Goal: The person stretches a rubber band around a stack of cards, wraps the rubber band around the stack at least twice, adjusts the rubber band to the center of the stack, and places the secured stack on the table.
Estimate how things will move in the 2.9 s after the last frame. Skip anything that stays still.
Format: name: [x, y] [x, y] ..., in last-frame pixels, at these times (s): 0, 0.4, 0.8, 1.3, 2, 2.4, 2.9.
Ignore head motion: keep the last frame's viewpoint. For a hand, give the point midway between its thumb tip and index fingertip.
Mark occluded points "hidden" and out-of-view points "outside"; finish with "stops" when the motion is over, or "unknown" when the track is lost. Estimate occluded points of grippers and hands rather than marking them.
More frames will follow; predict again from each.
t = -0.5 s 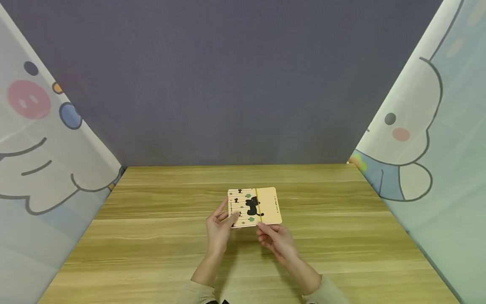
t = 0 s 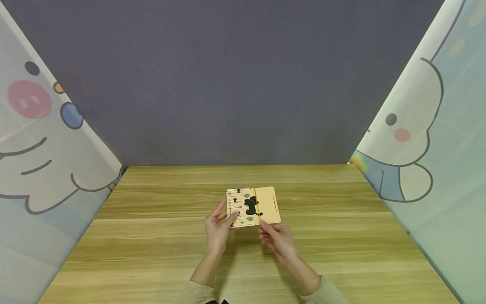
right hand: [258, 230] [257, 230] [258, 230] [251, 231] [257, 232] [261, 210] [260, 196]

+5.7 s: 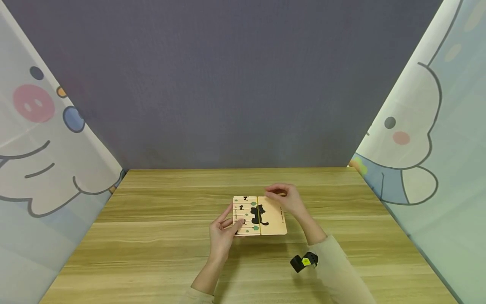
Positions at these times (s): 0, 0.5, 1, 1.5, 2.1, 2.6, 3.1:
stack of cream cards with black cat print: [259, 215] [257, 213] [256, 210] [255, 209] [252, 205] stops
yellow rubber band: [259, 215] [257, 213] [255, 210] [255, 209] [252, 205] stops
left hand: [236, 216] [233, 214] [232, 210] stops
right hand: [266, 194] [280, 197] [280, 206] [276, 210] [271, 206] [268, 206] [267, 209]

